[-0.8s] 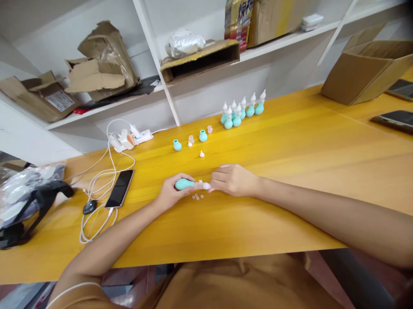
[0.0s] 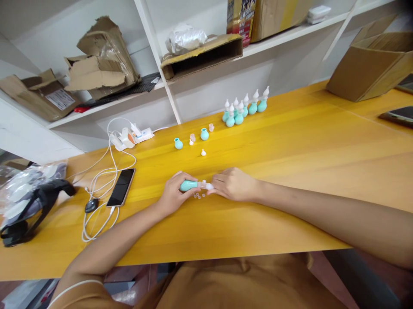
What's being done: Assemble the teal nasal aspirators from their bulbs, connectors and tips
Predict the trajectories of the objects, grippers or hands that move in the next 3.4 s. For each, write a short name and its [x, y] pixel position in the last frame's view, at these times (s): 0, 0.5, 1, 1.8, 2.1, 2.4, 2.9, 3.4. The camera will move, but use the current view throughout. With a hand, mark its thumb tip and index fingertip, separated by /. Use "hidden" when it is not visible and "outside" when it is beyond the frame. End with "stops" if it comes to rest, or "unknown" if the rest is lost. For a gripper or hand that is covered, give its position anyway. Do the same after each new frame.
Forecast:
teal aspirator bulb: [187, 185] [186, 186] [187, 187] [187, 184] [218, 173] [249, 133] [252, 118] [248, 116]
clear connector with white tip: [206, 185] [206, 187] [206, 187] [206, 183] [227, 161] [254, 119] [256, 106] [250, 105]
left hand: [201, 189]/[196, 182] [200, 190]/[195, 183] [201, 192]/[196, 185] [197, 189]/[194, 173] [185, 176]/[189, 172] [189, 180]/[194, 180] [190, 182]/[196, 183] [190, 184]/[196, 185]
right hand: [208, 193]/[217, 188] [210, 194]/[215, 191] [209, 193]/[214, 191] [209, 189]/[214, 188] [223, 151]/[228, 166] [252, 109]/[268, 119] [255, 99]/[265, 101] [247, 99]/[256, 99]

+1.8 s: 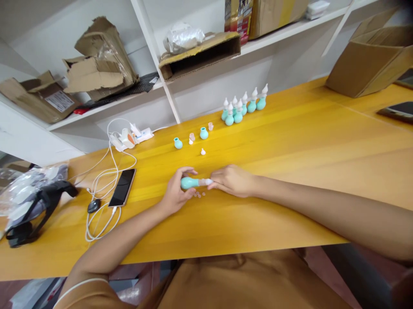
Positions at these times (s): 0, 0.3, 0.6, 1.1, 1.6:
teal aspirator bulb: [187, 183] [218, 172] [248, 132] [251, 116] [247, 115]
clear connector with white tip: [206, 182] [227, 160] [253, 118] [255, 104] [249, 104]
left hand: [197, 188]/[194, 172] [185, 175]/[189, 172] [189, 180]/[194, 179] [191, 182]/[197, 182] [190, 183]/[197, 184]
right hand: [209, 188]/[214, 187] [222, 151]/[228, 165] [250, 108]/[267, 118] [254, 97]/[263, 99] [246, 97]/[255, 97]

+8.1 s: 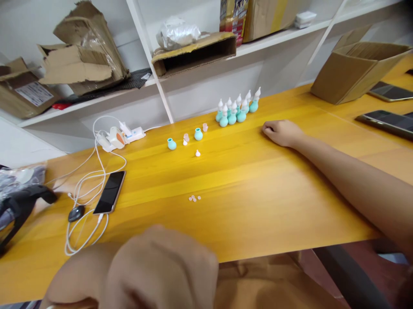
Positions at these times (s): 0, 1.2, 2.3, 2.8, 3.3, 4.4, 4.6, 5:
white aspirator tip: [197, 154] [197, 154] [197, 154] [197, 154] [197, 154] [202, 165] [201, 165] [197, 172]
small translucent valve: [193, 197] [193, 197] [193, 197] [193, 197] hidden hidden hidden [191, 180]
left hand: outside [200, 235]/[176, 223] unknown
right hand: [263, 130]/[262, 134] [264, 130]/[263, 133] [264, 130]/[263, 133] [264, 130]/[263, 133] [244, 139]/[239, 140] [203, 164]/[211, 168] [200, 161]/[209, 168] [195, 162]/[208, 176]

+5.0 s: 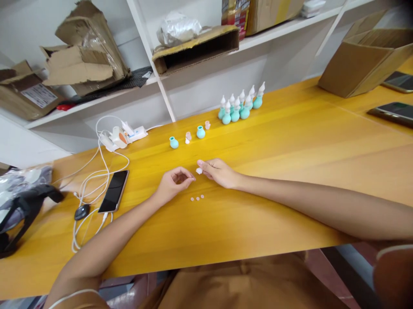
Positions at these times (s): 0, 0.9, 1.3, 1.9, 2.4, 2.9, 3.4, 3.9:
white aspirator tip: [199, 171] [197, 182] [197, 183] [197, 183] [199, 177] stops
left hand: [194, 181]/[190, 180] [200, 189]/[189, 185] [201, 190]/[189, 185] [201, 191]/[190, 183] [201, 185]/[193, 175] [198, 185]/[196, 183] [192, 183]/[196, 180] [190, 186]/[195, 183]
right hand: [197, 161]/[211, 175] [195, 173]/[208, 187] [195, 174]/[208, 189] [195, 174]/[209, 189] [194, 170]/[208, 180] [197, 181]/[203, 185] [201, 177]/[203, 176] [191, 135]/[188, 133]

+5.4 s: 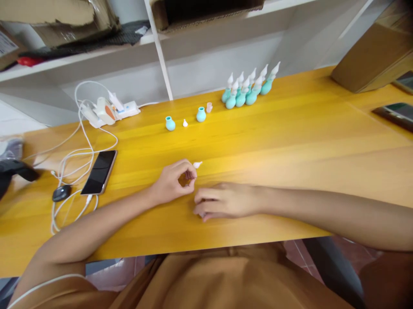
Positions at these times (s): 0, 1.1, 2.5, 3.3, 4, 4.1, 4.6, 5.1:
clear plastic connector: hidden [202, 174] [203, 171] [203, 171] [202, 171] [201, 171] [196, 178] [191, 166]
left hand: [192, 180]/[194, 179] [197, 181]/[195, 177] [196, 178]/[199, 172] [197, 177]/[199, 170] [198, 179]/[198, 169] [198, 181]/[198, 167] [198, 185]/[195, 174] [193, 166]/[187, 164]
right hand: [204, 220]/[198, 215] [206, 174]/[199, 174] [206, 172]/[200, 172] [205, 171]/[201, 172] [205, 171]/[200, 172] [204, 172]/[199, 172] [203, 172]/[199, 177] [204, 168]/[196, 164]

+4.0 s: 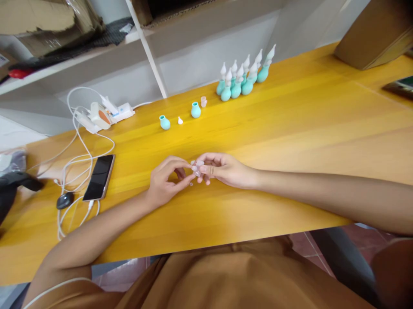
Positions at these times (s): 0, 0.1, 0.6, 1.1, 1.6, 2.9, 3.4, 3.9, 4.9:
white aspirator tip: [193, 162] [193, 162] [193, 162] [194, 162] [198, 159] [198, 168] [197, 167] [198, 172] [194, 168]
clear plastic connector: [197, 169] [196, 170] [192, 177] [186, 165] [185, 163] [189, 169] [189, 168] [190, 174] [185, 167]
left hand: [194, 177]/[193, 168] [195, 179]/[193, 166] [195, 183]/[191, 173] [188, 164]/[183, 164] [185, 161]/[181, 160] [193, 170]/[192, 166] [189, 169]/[187, 166] [193, 175]/[191, 173] [160, 131]/[163, 123]
right hand: [199, 169]/[196, 170] [199, 171]/[195, 171] [198, 170]/[196, 175] [201, 165]/[193, 162] [201, 163]/[201, 160] [203, 170]/[206, 172] [203, 171]/[209, 174] [205, 177]/[207, 179] [197, 171]/[208, 177]

